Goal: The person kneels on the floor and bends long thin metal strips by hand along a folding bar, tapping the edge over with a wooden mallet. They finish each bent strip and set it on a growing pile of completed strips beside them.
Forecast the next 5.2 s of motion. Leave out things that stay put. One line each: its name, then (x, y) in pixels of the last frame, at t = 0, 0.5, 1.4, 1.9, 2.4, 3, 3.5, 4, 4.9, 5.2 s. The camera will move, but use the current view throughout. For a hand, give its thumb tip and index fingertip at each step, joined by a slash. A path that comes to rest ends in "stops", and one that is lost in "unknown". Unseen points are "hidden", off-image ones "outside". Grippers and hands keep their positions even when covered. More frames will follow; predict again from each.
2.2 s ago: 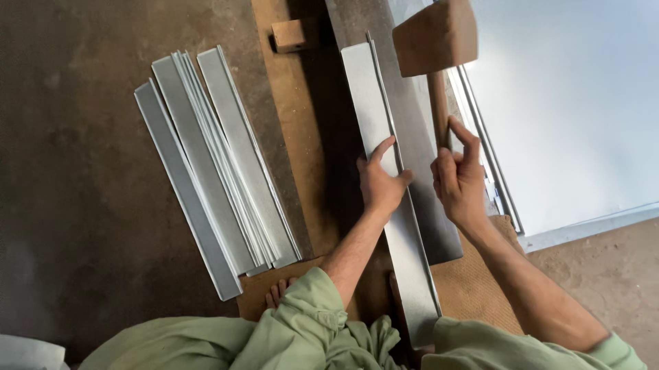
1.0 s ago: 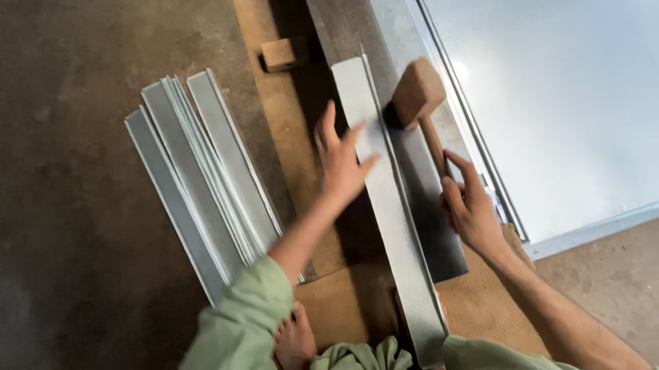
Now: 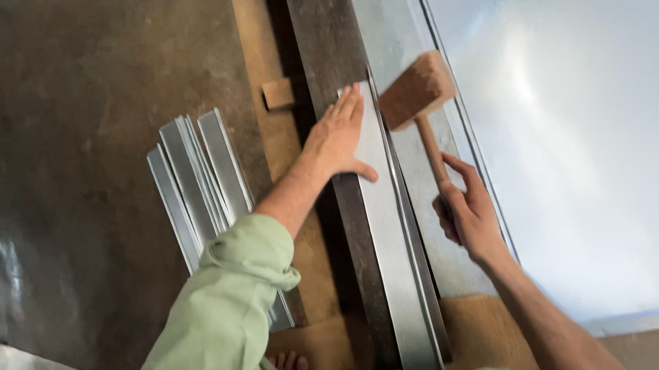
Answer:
wooden mallet: (422, 115) (392, 85) (424, 236) (392, 223) (404, 293) (416, 221) (421, 171) (396, 140) (366, 264) (362, 262)
long metal strip with wired edge: (391, 231) (384, 223) (373, 265) (364, 233) (363, 237) (370, 231) (369, 224) (369, 220) (339, 216) (342, 221)
left hand: (371, 181)/(357, 95) (368, 179)/(350, 94) (377, 290)/(348, 209) (369, 260)/(345, 179) (365, 263)/(345, 178) (374, 237)/(356, 180) (365, 235)/(342, 148) (365, 231)/(342, 147) (376, 314)/(346, 231) (375, 318)/(346, 233)
right hand: (451, 176)/(445, 151) (425, 149)/(424, 123) (447, 313)/(448, 274) (428, 318)/(426, 275) outside/(436, 323) (437, 308)/(436, 269) (434, 244)/(437, 209) (418, 220)/(422, 184) (415, 351)/(413, 309) (413, 351)/(411, 312)

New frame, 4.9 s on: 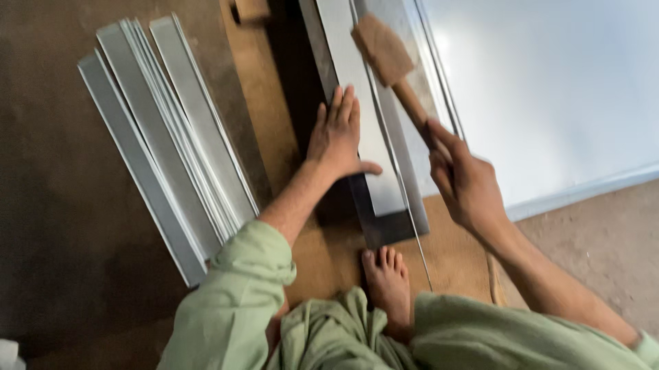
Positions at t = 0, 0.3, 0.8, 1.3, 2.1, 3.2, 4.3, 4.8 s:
wooden mallet: (396, 78) (392, 76) (399, 145) (419, 177) (392, 79) (438, 160) (427, 167) (445, 136)
long metal strip with wired edge: (352, 72) (355, 77) (356, 84) (358, 87) (360, 82) (372, 88) (375, 127) (380, 152)
left hand: (379, 174)/(353, 97) (376, 180)/(352, 99) (374, 183)/(350, 102) (373, 186)/(351, 101) (377, 180)/(355, 97) (381, 180)/(360, 96) (398, 227)/(374, 154) (388, 196)/(359, 127)
right hand: (435, 152)/(436, 113) (432, 155)/(432, 118) (445, 214)/(442, 178) (453, 245)/(452, 208) (423, 152)/(422, 119) (461, 244)/(459, 213) (459, 239)/(456, 207) (462, 208)/(468, 178)

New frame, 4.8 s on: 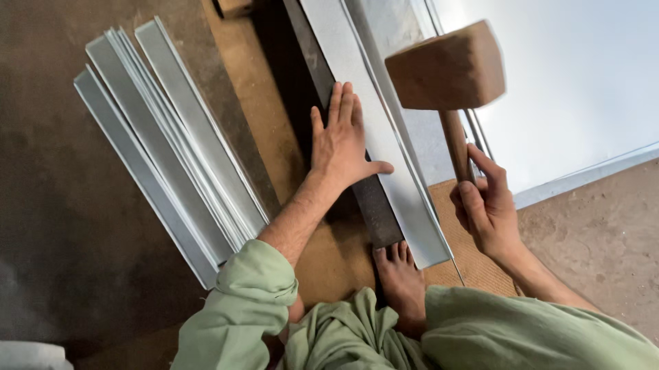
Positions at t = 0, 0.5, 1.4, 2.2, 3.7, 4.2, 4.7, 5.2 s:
wooden mallet: (449, 98) (412, 89) (403, 12) (474, 151) stops
long metal strip with wired edge: (375, 123) (376, 141) (379, 144) (354, 174) (357, 116) stops
left hand: (389, 172)/(350, 98) (362, 127)/(327, 47) (360, 124)/(319, 40) (260, 56)/(252, 59) (288, 280)/(275, 271) (284, 271)/(270, 266) (271, 265)/(258, 268) (274, 268)/(263, 264)
right hand: (471, 180)/(477, 144) (444, 169)/(440, 140) (441, 87)/(436, 61) (459, 262)/(465, 264) (450, 211)/(459, 197) (452, 219)/(464, 210) (436, 227)/(439, 220) (454, 235)/(455, 229)

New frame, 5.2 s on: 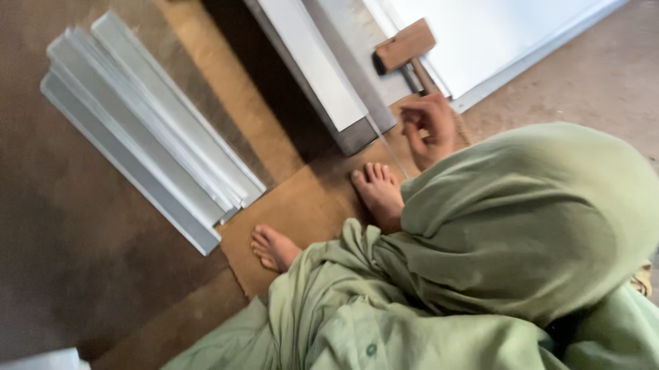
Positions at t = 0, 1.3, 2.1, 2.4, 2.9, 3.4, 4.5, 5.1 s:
long metal strip with wired edge: (311, 51) (311, 51) (311, 51) (311, 51) (311, 51) (311, 51) (311, 51) (271, 11)
dark iron hand tool: hidden hidden hidden hidden outside outside hidden (388, 11)
left hand: (260, 224)/(250, 228) (261, 268)/(219, 270) outside (265, 334)/(256, 332) outside outside (282, 17)/(263, 10) (256, 8)/(239, 3)
right hand: (406, 120)/(403, 108) (408, 107)/(405, 103) (342, 180)/(342, 179) (337, 189)/(338, 189) (322, 199)/(326, 197) (298, 206)/(304, 204) (281, 104)/(296, 108) outside/(390, 10)

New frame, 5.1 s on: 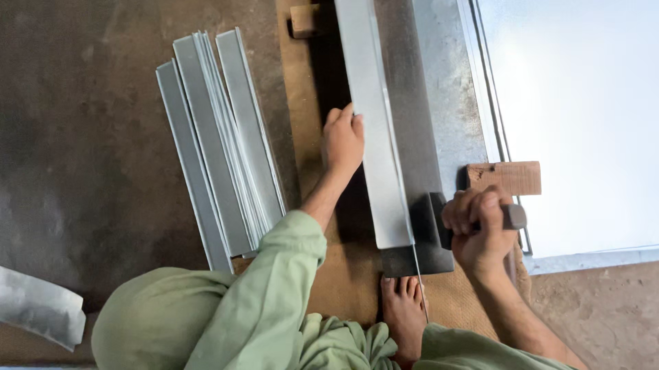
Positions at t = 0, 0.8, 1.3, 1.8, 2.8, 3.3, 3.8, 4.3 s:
long metal strip with wired edge: (375, 118) (397, 132) (383, 93) (368, 53) (392, 162) (395, 176) (401, 201) (409, 231)
dark iron hand tool: (474, 218) (453, 140) hidden hidden (456, 209) (467, 253) (473, 278) (466, 287)
left hand: (362, 112)/(350, 99) (396, 94)/(386, 71) (366, 92)/(358, 81) (376, 81)/(372, 72) (377, 102)/(371, 86) (370, 127)/(361, 104) unknown
right hand: (488, 189)/(477, 213) (501, 132)/(451, 154) unknown

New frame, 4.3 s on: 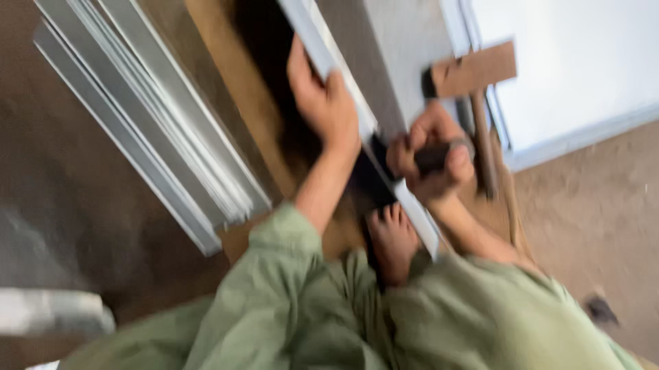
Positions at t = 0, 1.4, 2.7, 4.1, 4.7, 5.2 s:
long metal strip with wired edge: (360, 115) (353, 121) (359, 118) (333, 90) (333, 83) (327, 82)
dark iron hand tool: (422, 157) (446, 173) (369, 71) outside outside outside
left hand: (332, 53)/(301, 19) (297, 23)/outside outside outside outside outside
right hand: (480, 154)/(426, 149) (479, 150)/(424, 149) (423, 41)/(380, 67) outside outside outside

